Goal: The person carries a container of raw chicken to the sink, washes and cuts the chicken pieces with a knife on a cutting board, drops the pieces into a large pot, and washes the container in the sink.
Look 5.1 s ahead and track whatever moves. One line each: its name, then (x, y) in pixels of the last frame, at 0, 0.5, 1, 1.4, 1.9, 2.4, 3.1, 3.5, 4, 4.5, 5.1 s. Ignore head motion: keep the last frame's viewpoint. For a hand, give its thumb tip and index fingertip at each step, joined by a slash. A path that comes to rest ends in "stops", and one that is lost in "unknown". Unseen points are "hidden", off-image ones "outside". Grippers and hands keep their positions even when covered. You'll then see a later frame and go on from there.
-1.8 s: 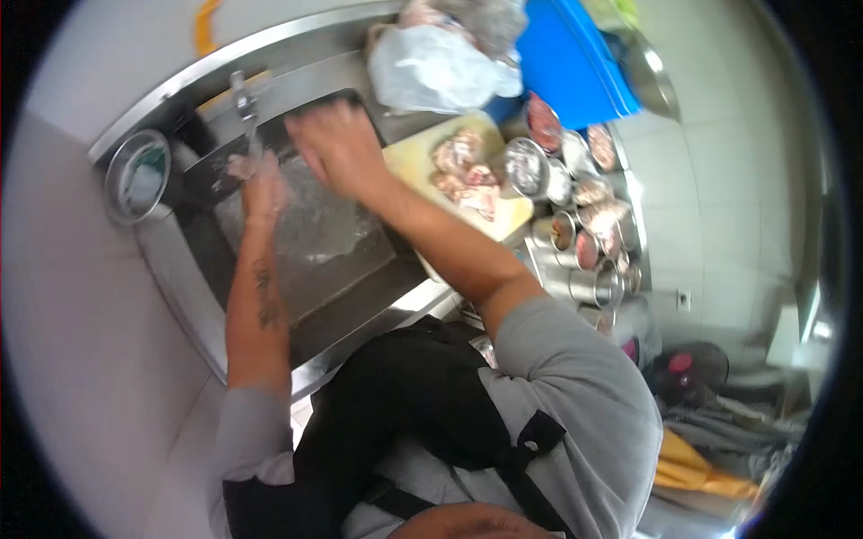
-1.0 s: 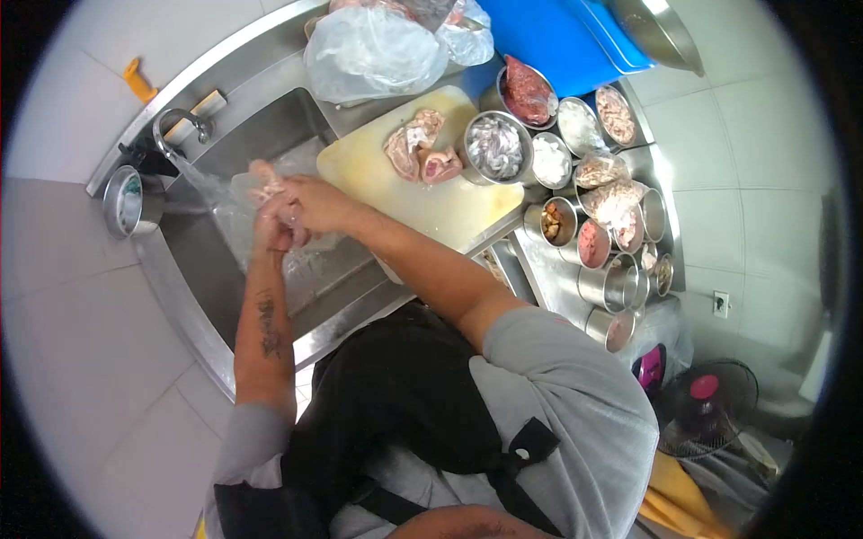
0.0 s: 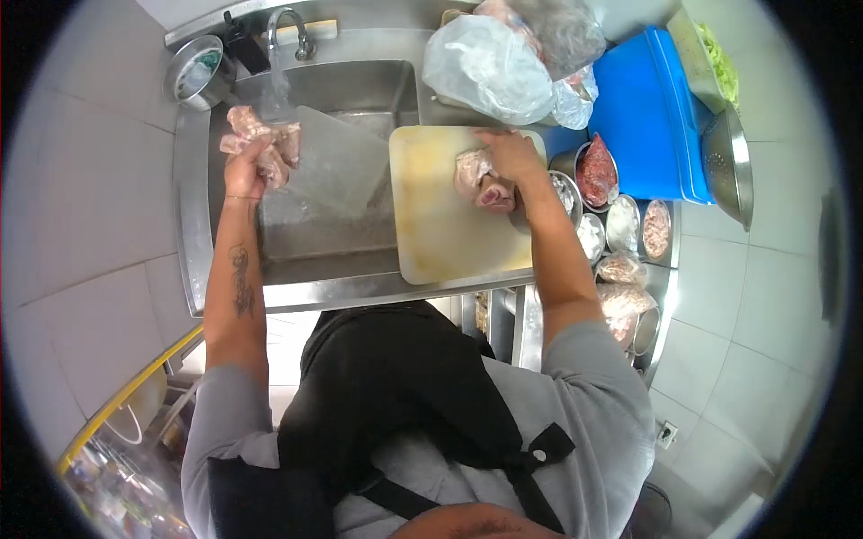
bunch of raw chicken pieces: (264, 144) (216, 196) (204, 264) (209, 423) (181, 488) hidden hidden hidden hidden hidden hidden
pale raw chicken piece: (475, 168) (479, 164) (294, 117) (272, 97) (151, 431) hidden hidden hidden hidden hidden hidden
small pink raw chicken piece: (495, 197) (495, 197) (495, 197) (495, 197) (495, 197) (495, 197) (455, 148) (286, 93) (276, 99) (198, 260) hidden
left hand: (267, 135)/(265, 127) (211, 184)/(215, 179) (195, 256)/(196, 251) (210, 418)/(200, 409) (174, 491)/(178, 493) (113, 448)/(107, 442) (291, 203)/(289, 182) (298, 87)/(297, 86) (275, 94)/(274, 104) (206, 257)/(197, 245) (108, 422)/(98, 422)
right hand: (484, 147)/(481, 134) (483, 167)/(480, 153) (273, 109)/(279, 105) (267, 99)/(260, 86) (154, 433)/(142, 420) (143, 456)/(127, 451) (450, 141)/(459, 134) (295, 75)/(300, 85) (279, 81)/(271, 83) (243, 232)/(219, 193) (435, 232)/(475, 226)

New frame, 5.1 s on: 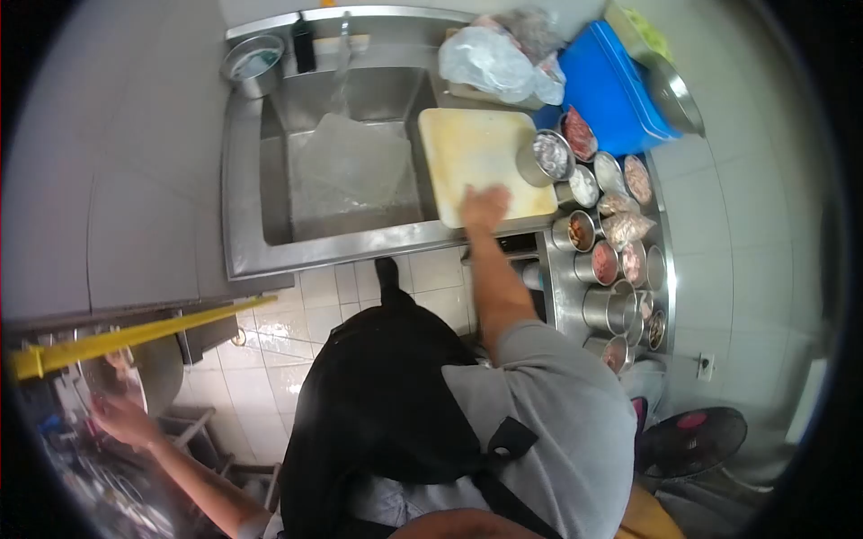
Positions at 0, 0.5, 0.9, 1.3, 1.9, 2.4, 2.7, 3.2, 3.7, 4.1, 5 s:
clear rectangular plastic container: (351, 162) (351, 162) (351, 162) (348, 158) (340, 153) (339, 158) (341, 144) (341, 124) (316, 108) (445, 82) hidden
left hand: (108, 386)/(94, 385) (279, 268)/(282, 251) (273, 196)/(269, 169) (261, 202)/(257, 171) (260, 201)/(257, 172) (259, 202)/(256, 173) (261, 202)/(255, 176) (280, 140)/(285, 147) (316, 168)/(286, 106) (268, 173)/(236, 133) unknown
right hand: (464, 183)/(494, 177) (433, 140)/(462, 127) (347, 114)/(353, 96) (346, 188)/(350, 182) (351, 146)/(352, 146) (364, 130)/(368, 136) (354, 134)/(357, 142) (358, 155)/(362, 153) (350, 109)/(337, 113) (499, 82)/(501, 81) unknown

